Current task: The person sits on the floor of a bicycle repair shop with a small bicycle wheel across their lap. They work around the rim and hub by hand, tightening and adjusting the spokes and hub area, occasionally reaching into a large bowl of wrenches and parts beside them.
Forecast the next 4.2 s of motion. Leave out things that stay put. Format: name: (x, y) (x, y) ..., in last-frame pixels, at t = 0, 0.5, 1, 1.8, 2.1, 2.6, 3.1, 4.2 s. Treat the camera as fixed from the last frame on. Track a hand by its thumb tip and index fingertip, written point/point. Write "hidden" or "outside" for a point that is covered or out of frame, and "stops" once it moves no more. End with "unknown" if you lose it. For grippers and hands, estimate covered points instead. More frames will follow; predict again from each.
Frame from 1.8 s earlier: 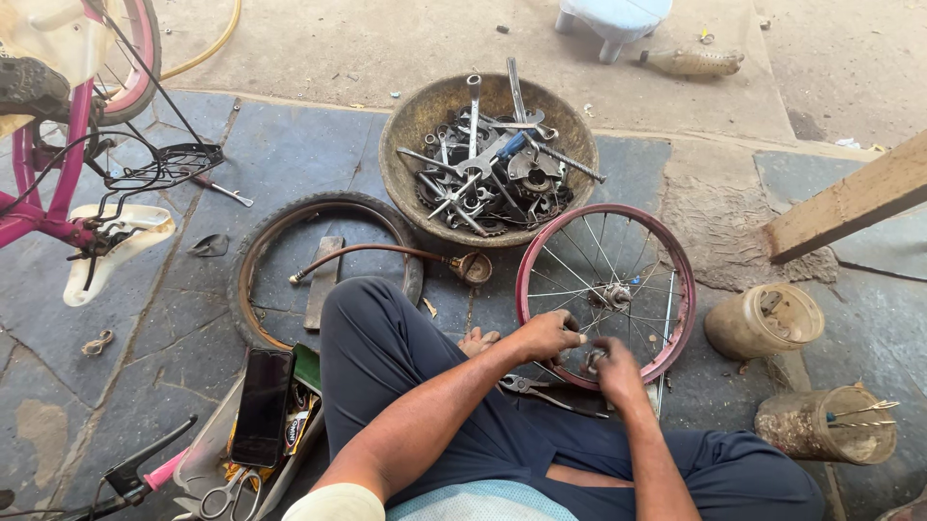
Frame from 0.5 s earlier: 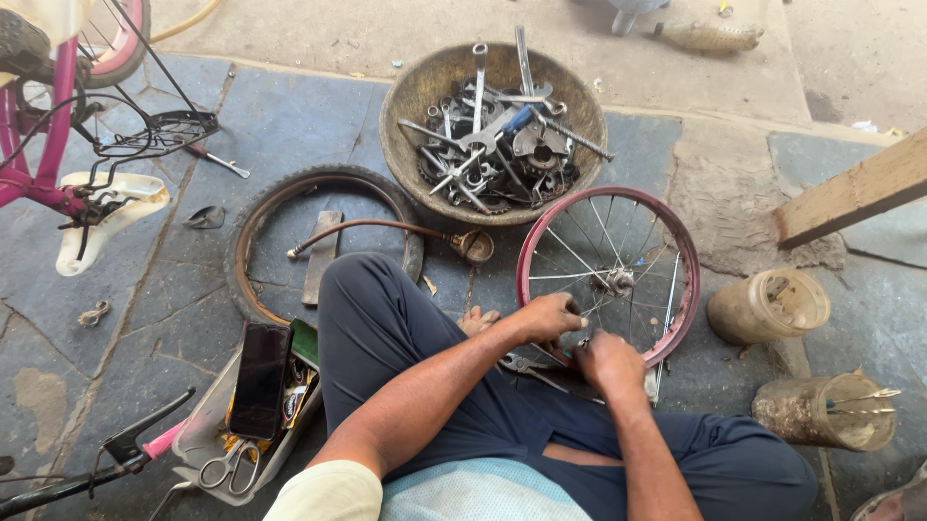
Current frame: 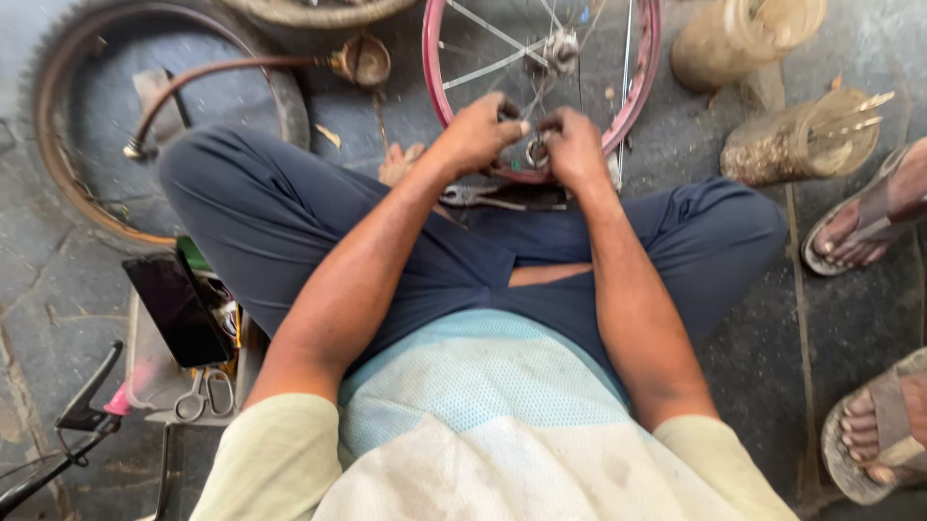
small red-rimmed bicycle wheel: (547, 52) (547, 58) (535, 51) (531, 50) (535, 58) (517, 61) (515, 62) (507, 68)
round metal spoke key: (539, 149) (582, 120) (566, 132) (544, 148) (539, 156) (504, 161) (513, 154) hidden
left hand: (528, 128)/(517, 120) (529, 129)/(516, 119) (515, 132)/(503, 121) (507, 133)/(497, 120) (513, 125)/(494, 106) (503, 144)/(481, 129) (514, 151)/(507, 148) (498, 138)/(495, 138)
right hand: (547, 134)/(539, 124) (582, 118)/(580, 105) (538, 148)/(555, 132) (533, 150)/(533, 137) (539, 160)/(528, 142) (506, 159)/(496, 146) (508, 155)/(501, 142) (483, 171)/(507, 151)

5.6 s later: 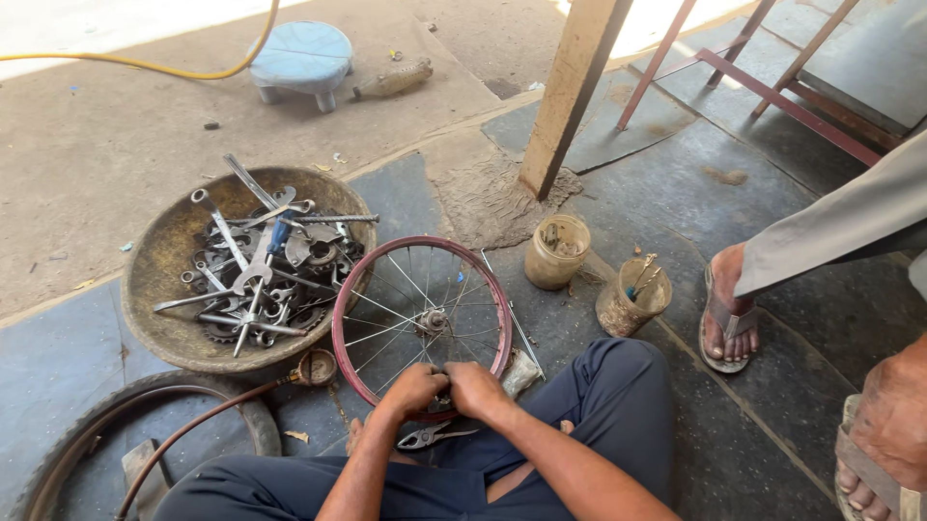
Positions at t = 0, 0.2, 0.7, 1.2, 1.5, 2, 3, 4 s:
round metal spoke key: hidden hidden (466, 369) (463, 374) hidden hidden (451, 389) hidden
left hand: (450, 377)/(449, 386) (445, 374)/(443, 382) (443, 365)/(437, 377) (442, 365)/(435, 376) (442, 365)/(437, 375) (444, 365)/(439, 372) (441, 376)/(422, 374) (455, 351)/(446, 376)
right hand: (453, 380)/(447, 377) (454, 382)/(448, 376) (475, 360)/(471, 355) (464, 382)/(472, 372) (459, 378)/(466, 372) (461, 376)/(463, 368) (449, 388)/(437, 387) (450, 388)/(458, 377)

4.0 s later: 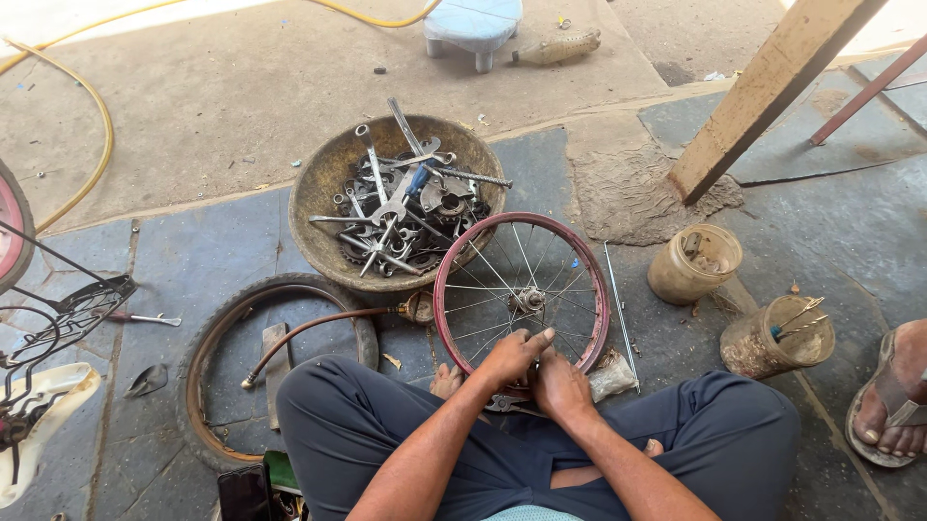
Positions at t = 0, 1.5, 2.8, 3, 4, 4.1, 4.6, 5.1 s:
round metal spoke key: hidden (544, 373) (545, 372) (541, 371) (550, 351) (560, 348) (560, 362) hidden
left hand: (550, 333)/(533, 355) (532, 361)/(533, 349) (530, 355)/(532, 343) (528, 355)/(531, 343) (531, 360)/(529, 339) (533, 361)/(529, 339) (550, 360)/(542, 344) (557, 337)/(554, 348)
right hand: (534, 367)/(544, 359) (545, 369)/(549, 349) (551, 368)/(555, 364) (549, 375)/(554, 368) (557, 347)/(551, 332) (563, 347)/(559, 335) (562, 354)/(571, 349) (557, 363)/(565, 360)

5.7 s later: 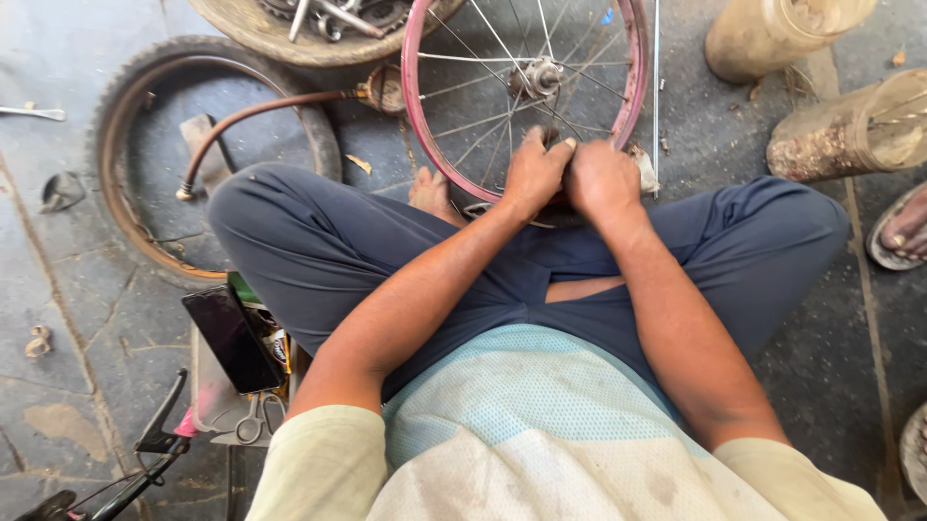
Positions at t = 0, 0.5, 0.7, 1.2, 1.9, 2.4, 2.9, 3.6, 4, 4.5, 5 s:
small red-rimmed bicycle wheel: (530, 80) (541, 69) (547, 70) (546, 67) (529, 80) (530, 91) (526, 88) (523, 85) (522, 82) (514, 81) (514, 82)
round metal spoke key: hidden hidden hidden hidden (569, 160) (568, 165) (567, 166) (559, 170) (561, 163) (557, 167) (545, 167)
left hand: (570, 135)/(554, 128) (586, 142)/(597, 137) (591, 113)/(591, 134) (596, 108)/(557, 124) (566, 105)/(567, 119) (567, 115)/(561, 136) (572, 117)/(549, 129) (544, 115)/(546, 143) (551, 113)/(554, 135) (558, 119)/(529, 124) (530, 117)/(536, 140)
right hand: (576, 167)/(581, 166) (579, 162)/(586, 162) (577, 148)/(597, 136) (587, 144)/(594, 145) (578, 153)/(584, 145) (580, 156)/(570, 144) (563, 174)/(568, 153) (578, 162)/(588, 151) (579, 157)/(600, 135) (565, 166)/(581, 151) (553, 171)/(573, 161)

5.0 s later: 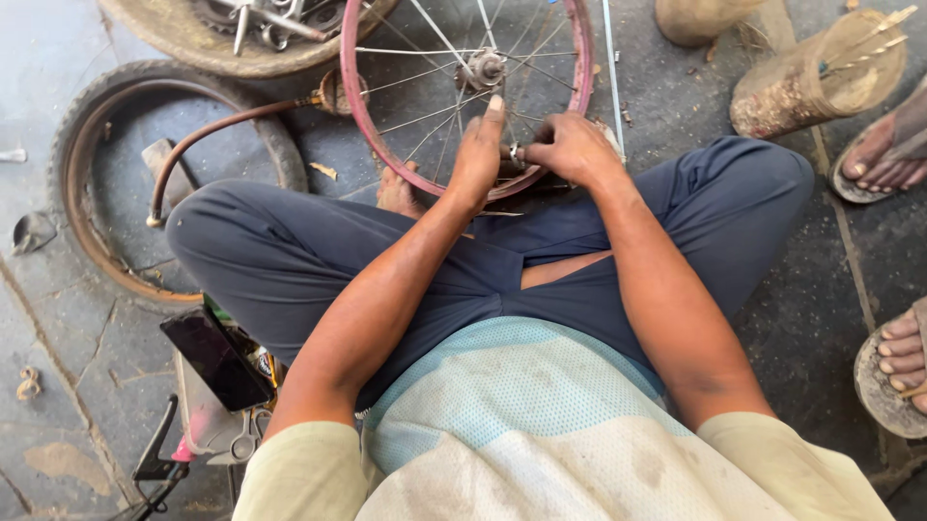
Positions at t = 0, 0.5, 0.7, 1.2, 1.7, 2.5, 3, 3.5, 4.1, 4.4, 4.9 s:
round metal spoke key: (514, 153) (519, 157) (518, 156) (522, 152) hidden hidden (521, 155) (558, 114) (526, 133) (510, 142) (518, 150)
left hand: (492, 105)/(502, 127) (493, 107)/(496, 128) (494, 100)/(508, 115) (513, 100)/(510, 118) (531, 113)/(492, 116) (514, 108)/(489, 108) (500, 99)/(500, 121) (509, 93)/(512, 107) (522, 107)/(504, 113) (517, 106)/(513, 115) (515, 131)/(512, 121)
right hand: (522, 156)/(542, 144) (522, 152)/(541, 142) (525, 152)/(544, 138) (537, 138)/(544, 134) (535, 144)/(536, 138) (523, 151)/(537, 139) (532, 148)/(546, 129) (567, 109)/(570, 105) (531, 148)/(531, 128) (515, 157)/(529, 133) (521, 152)/(518, 140)

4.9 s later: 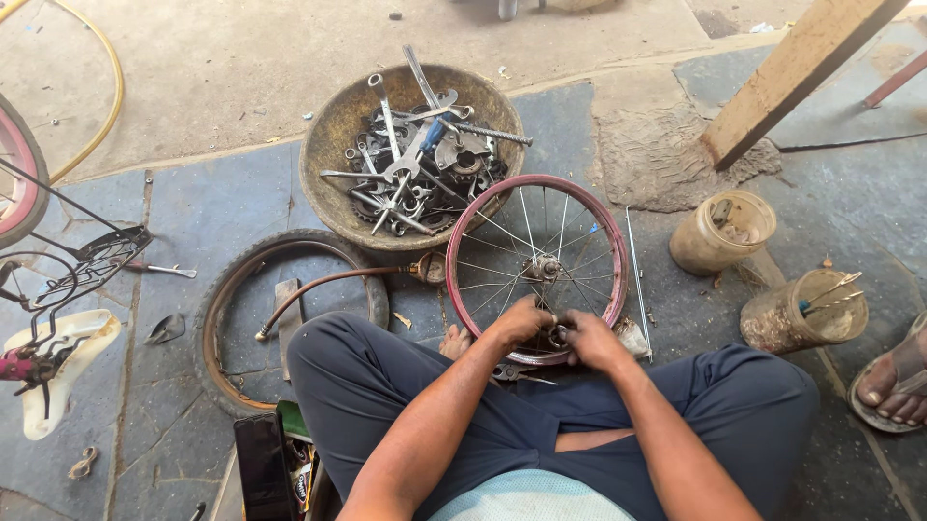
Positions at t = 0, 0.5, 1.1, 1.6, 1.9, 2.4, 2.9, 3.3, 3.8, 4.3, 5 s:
round metal spoke key: (559, 333) (554, 336) (560, 336) (565, 336) (564, 334) (562, 336) (560, 339) (558, 336) (561, 332) (564, 329) (603, 360)
right hand: (562, 335)/(559, 325) (552, 343)/(564, 326) (575, 329)/(579, 322) (562, 344)/(568, 335) (566, 339)/(562, 323) (556, 342)/(566, 320) (567, 342)/(571, 333) (560, 341)/(563, 329) (556, 346)/(565, 319) (568, 335)/(569, 316) (600, 343)/(593, 348)

